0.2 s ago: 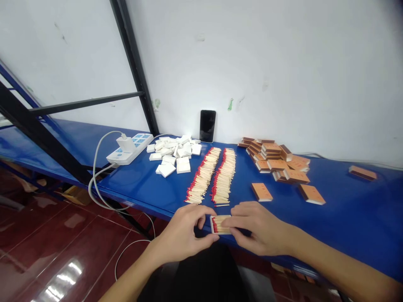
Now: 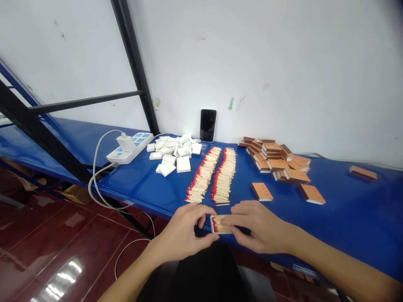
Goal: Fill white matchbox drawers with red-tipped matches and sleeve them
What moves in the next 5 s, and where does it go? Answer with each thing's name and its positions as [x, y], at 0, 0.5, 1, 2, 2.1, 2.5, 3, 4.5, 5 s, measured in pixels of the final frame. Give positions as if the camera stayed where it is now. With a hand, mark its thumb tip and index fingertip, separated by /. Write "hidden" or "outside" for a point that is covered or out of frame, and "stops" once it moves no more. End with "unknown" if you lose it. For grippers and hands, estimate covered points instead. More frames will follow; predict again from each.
right hand: [234, 227]/[225, 230] [239, 213]/[245, 218] [240, 214]/[237, 215] [238, 214]/[231, 214] [240, 212]/[234, 212] [233, 210]/[225, 207] [233, 208]/[225, 206] [232, 211]/[225, 211] [231, 212]/[226, 214]

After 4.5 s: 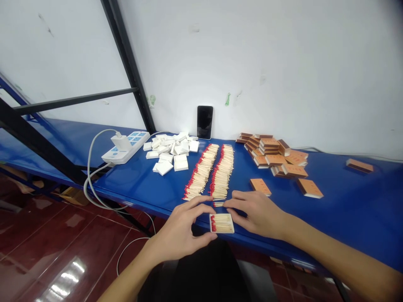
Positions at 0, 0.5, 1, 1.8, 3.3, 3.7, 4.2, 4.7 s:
right hand: [230, 208]/[223, 209] [229, 209]/[225, 211] [229, 207]/[223, 208] [227, 208]/[219, 203] [227, 208]/[222, 203] [227, 208]/[221, 204] [227, 209]/[220, 205] [226, 209]/[217, 200]

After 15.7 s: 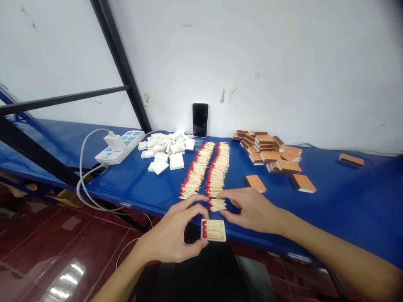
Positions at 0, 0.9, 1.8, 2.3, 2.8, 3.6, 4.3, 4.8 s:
right hand: [222, 210]/[216, 199] [223, 205]/[217, 202] [220, 204]/[218, 205] [221, 202]/[217, 205] [220, 202]/[218, 204] [220, 198]/[219, 202] [219, 212]/[215, 203] [219, 208]/[218, 208]

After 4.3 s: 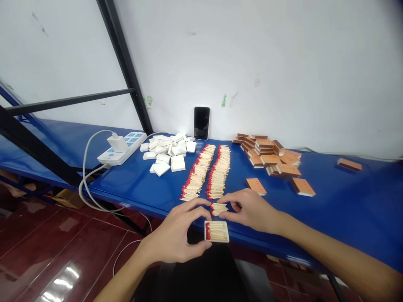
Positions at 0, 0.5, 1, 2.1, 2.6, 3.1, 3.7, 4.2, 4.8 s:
white matchbox drawer with matches: [217, 232] [218, 230] [217, 229] [217, 222] stops
small bunch of red-tipped matches: [219, 209] [220, 208] [219, 206] [221, 206] [220, 220] [219, 218] [218, 220] [219, 222] hidden
left hand: [206, 244]/[212, 226] [207, 243]/[211, 226] [208, 241]/[212, 223] [208, 232]/[213, 216] [210, 233]/[213, 217] [212, 231]/[215, 216] [213, 233]/[215, 217] [212, 232]/[215, 219] [210, 229]/[215, 214]
right hand: [219, 214]/[216, 205] [219, 210]/[219, 210] [220, 207]/[218, 207] [223, 208]/[219, 207] [219, 222]/[218, 227] [218, 222]/[217, 228] [229, 219]/[230, 225] [225, 213]/[230, 221] [229, 213]/[229, 217]

